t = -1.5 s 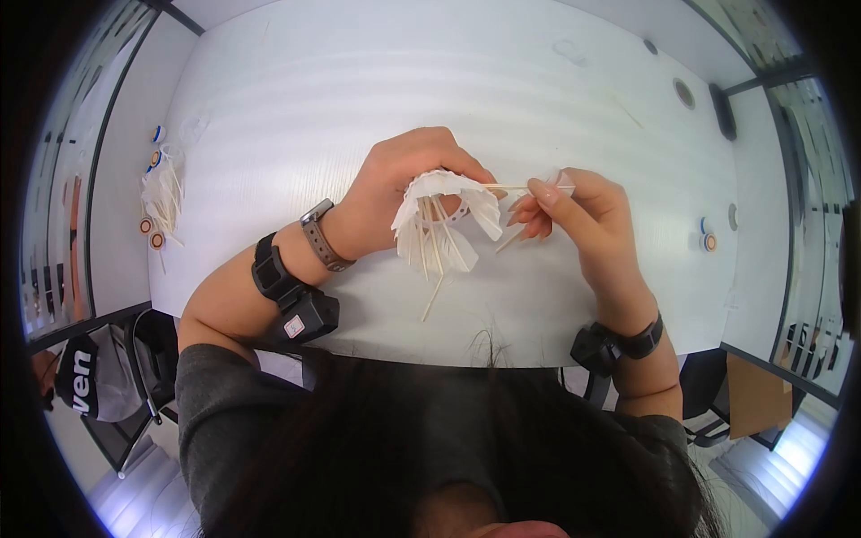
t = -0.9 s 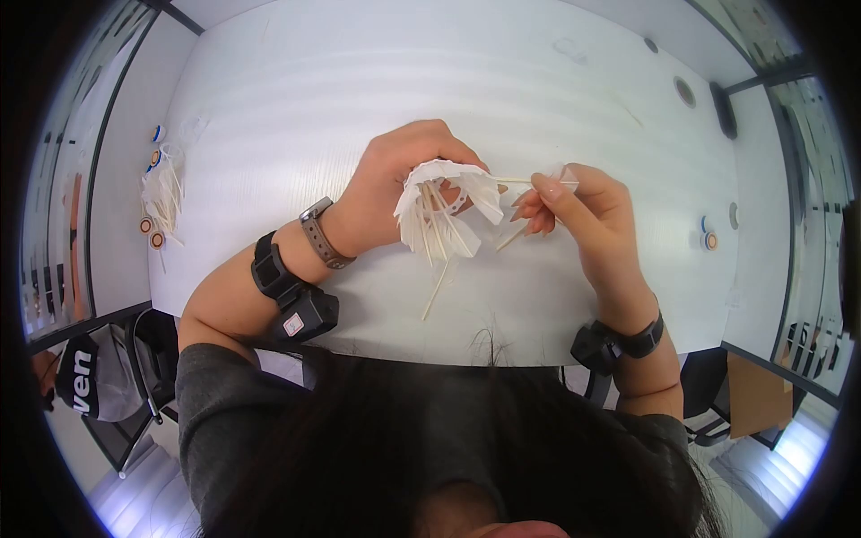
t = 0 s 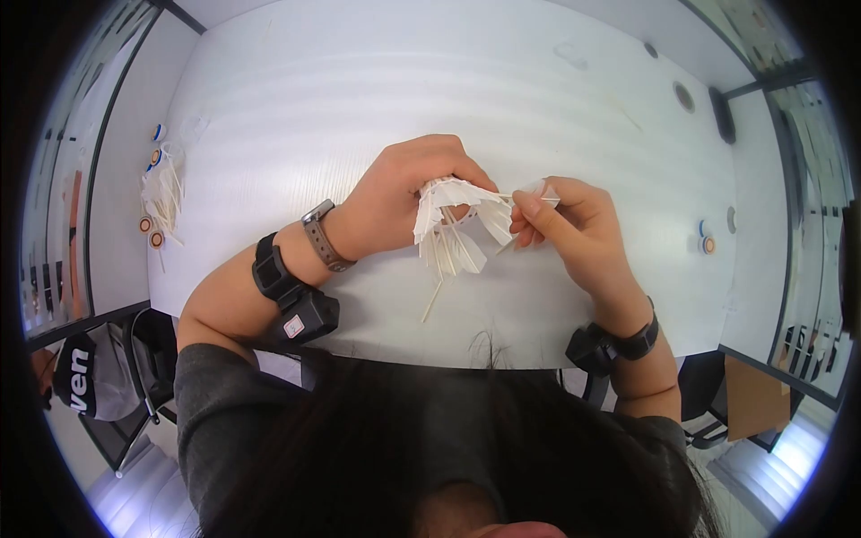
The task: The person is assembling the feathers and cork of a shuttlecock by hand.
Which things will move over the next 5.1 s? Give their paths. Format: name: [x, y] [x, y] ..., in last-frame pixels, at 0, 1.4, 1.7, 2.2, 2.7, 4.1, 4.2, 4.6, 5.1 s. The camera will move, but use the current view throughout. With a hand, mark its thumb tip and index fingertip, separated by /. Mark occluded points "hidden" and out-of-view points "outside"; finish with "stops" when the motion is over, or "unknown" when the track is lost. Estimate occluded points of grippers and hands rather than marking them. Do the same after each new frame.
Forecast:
white feather shuttlecock with blue-banded cork: [457, 219] [455, 141] [466, 164] [479, 191] [486, 198] [487, 222] [487, 218] [482, 208] [486, 215]
white feather: [529, 196] [570, 172] [566, 199] [540, 204] [534, 210] [536, 226] [535, 223] [535, 211] [523, 229]
left hand: [475, 213]/[486, 191] [471, 183]/[459, 123] [472, 197]/[475, 142] [469, 208]/[488, 154] [470, 215]/[490, 167] [480, 223]/[496, 196] [478, 215]/[495, 193] [480, 227]/[494, 179] [479, 236]/[491, 196]
right hand: [522, 201]/[511, 214] [582, 171]/[572, 183] [580, 201]/[584, 203] [543, 202]/[552, 212] [539, 206]/[556, 226] [537, 231]/[560, 252] [538, 227]/[556, 250] [539, 210]/[557, 243] [530, 232]/[550, 242]

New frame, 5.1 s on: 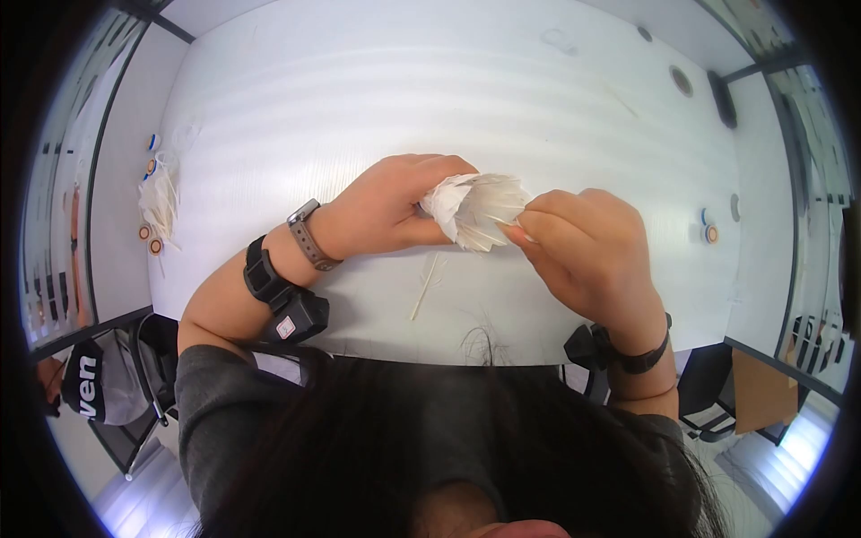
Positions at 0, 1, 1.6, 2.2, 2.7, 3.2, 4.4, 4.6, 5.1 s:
white feather: [506, 222] [503, 213] [498, 211] [498, 207] [500, 204] [501, 206] [496, 211] [495, 210] [504, 203]
right hand: [513, 225]/[535, 235] [499, 214]/[527, 246] [490, 214]/[517, 250] [494, 207]/[523, 242] [496, 208]/[520, 242] [495, 212]/[502, 238] [490, 215]/[519, 244] [487, 211]/[515, 240] [496, 202]/[511, 230]

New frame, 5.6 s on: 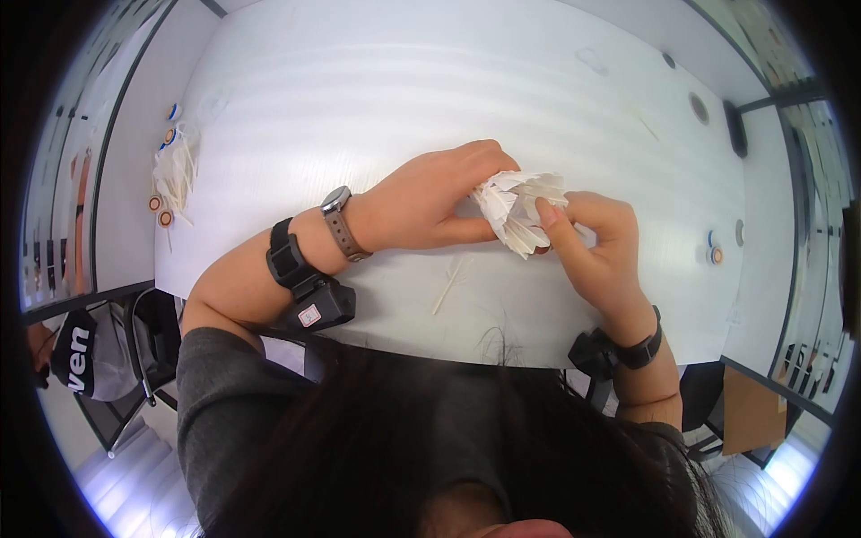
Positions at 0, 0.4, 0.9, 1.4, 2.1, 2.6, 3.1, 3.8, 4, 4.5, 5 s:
white feather shuttlecock with blue-banded cork: [515, 208] [514, 208] [516, 215] [512, 196] [511, 196] [502, 173] [428, 115] [428, 119] [489, 257] [495, 319] [492, 328]
left hand: [506, 230]/[517, 185] [505, 229]/[516, 184] [504, 232]/[516, 186] [501, 229]/[510, 176] [504, 244]/[517, 199] [504, 222]/[510, 177] [479, 137]/[468, 133] [460, 127]/[453, 91] [480, 190]/[496, 199] [502, 259]/[514, 279] [513, 263]/[526, 280]
right hand: [540, 209]/[546, 237] [545, 211]/[552, 237] [547, 220]/[556, 242] [595, 202]/[579, 212] [562, 266]/[582, 158] [586, 200]/[593, 139] [522, 255]/[506, 230] [504, 257]/[512, 207] [508, 246]/[512, 197] [505, 246]/[503, 194] [513, 243]/[509, 192]

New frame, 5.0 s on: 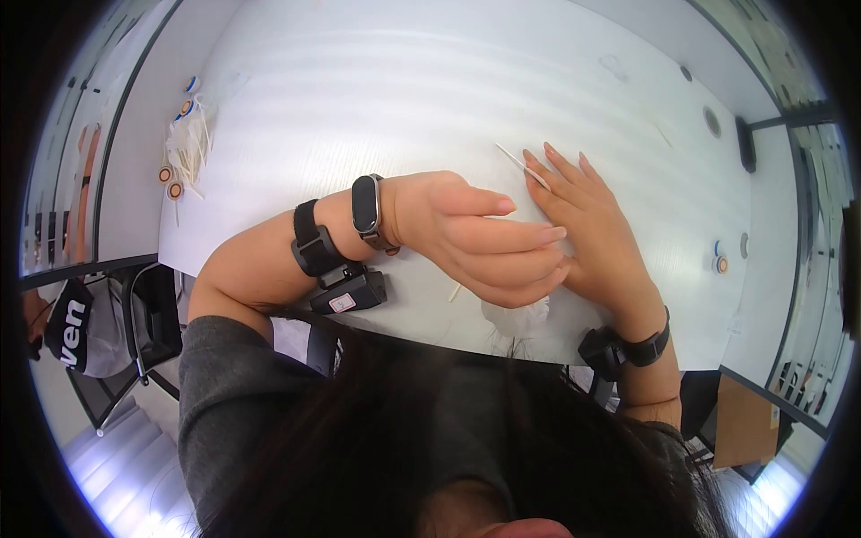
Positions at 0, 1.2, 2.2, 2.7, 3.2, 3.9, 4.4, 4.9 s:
white feather shuttlecock with blue-banded cork: [515, 315] [517, 255] [501, 122] [486, 133] [488, 130] [491, 144] [505, 147] [505, 160]
white feather: [522, 165] hidden [575, 168] [573, 180] stops
left hand: [538, 252]/[552, 269] [509, 172]/[548, 207] [550, 175]/[537, 145] [522, 183]/[532, 156] [530, 181]/[526, 158] [524, 171]/[522, 164] [532, 186]/[531, 174] [524, 194]/[525, 179]
right hand: [534, 235]/[532, 186] [546, 226]/[537, 201] [604, 171]/[568, 188] [604, 179]/[599, 222] [572, 192]/[573, 171] [579, 187]/[570, 182] [587, 180]/[578, 181] [593, 179]/[585, 175]

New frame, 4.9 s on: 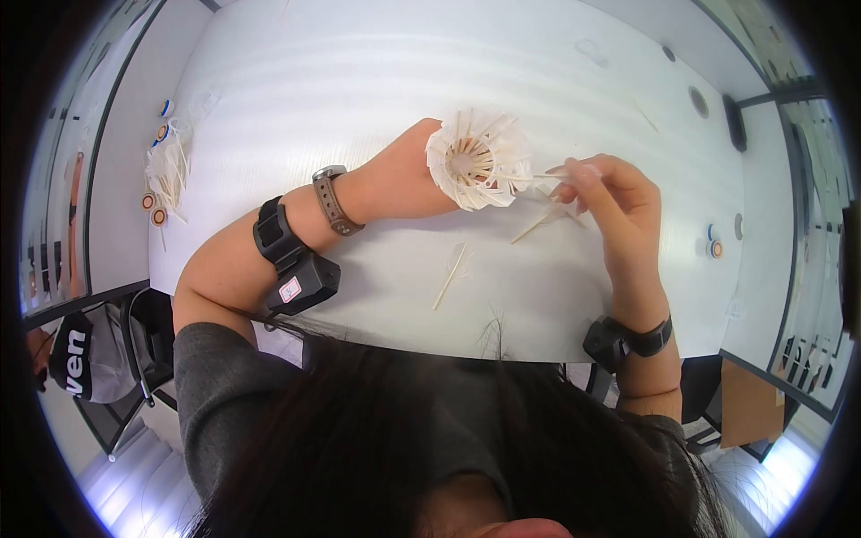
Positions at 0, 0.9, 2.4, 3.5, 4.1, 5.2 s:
white feather shuttlecock with blue-banded cork: [478, 160] [502, 169] [510, 175] [513, 174] [508, 190] [510, 193]
white feather: [552, 176] [570, 191] [570, 184] [564, 181] [548, 185] [551, 188]
left hand: [500, 194]/[500, 178] [488, 194]/[518, 139] [488, 176]/[517, 152] [490, 185]/[514, 162] [491, 199]/[507, 172] [489, 197]/[509, 174]
right hand: [570, 175]/[562, 170] [568, 192]/[575, 184] [565, 189]/[567, 176] [576, 180]/[581, 188] [552, 192]/[558, 194] [560, 191]/[560, 197]

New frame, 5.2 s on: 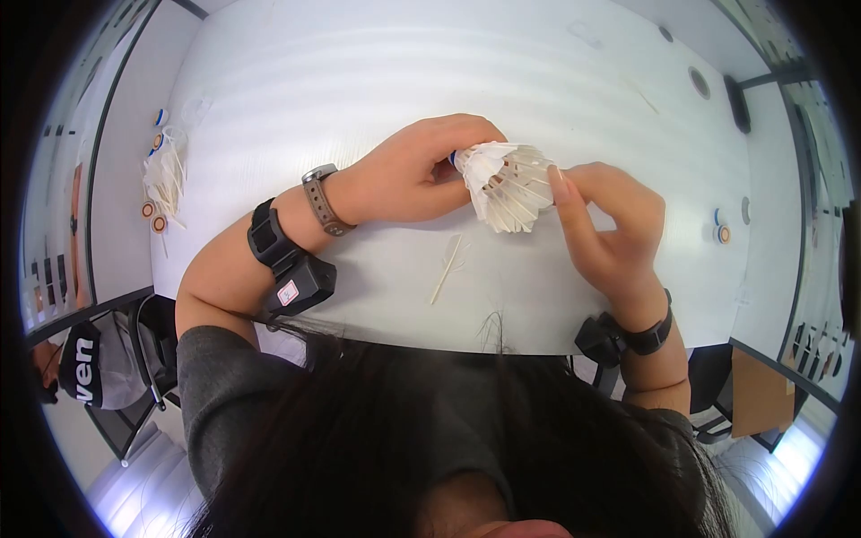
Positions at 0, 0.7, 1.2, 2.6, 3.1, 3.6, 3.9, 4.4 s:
white feather shuttlecock with blue-banded cork: [504, 182] [501, 181] [498, 178] [484, 109] [483, 109] [487, 108] stops
left hand: [483, 187]/[503, 162] [478, 186]/[502, 161] [474, 174]/[503, 155] [500, 160]/[502, 146] [501, 162]/[498, 158] [504, 164]/[501, 158] [500, 165]/[505, 151] [500, 169]/[508, 146]
right hand: [555, 178]/[555, 184] [546, 182]/[552, 188] [537, 178]/[542, 186] unknown

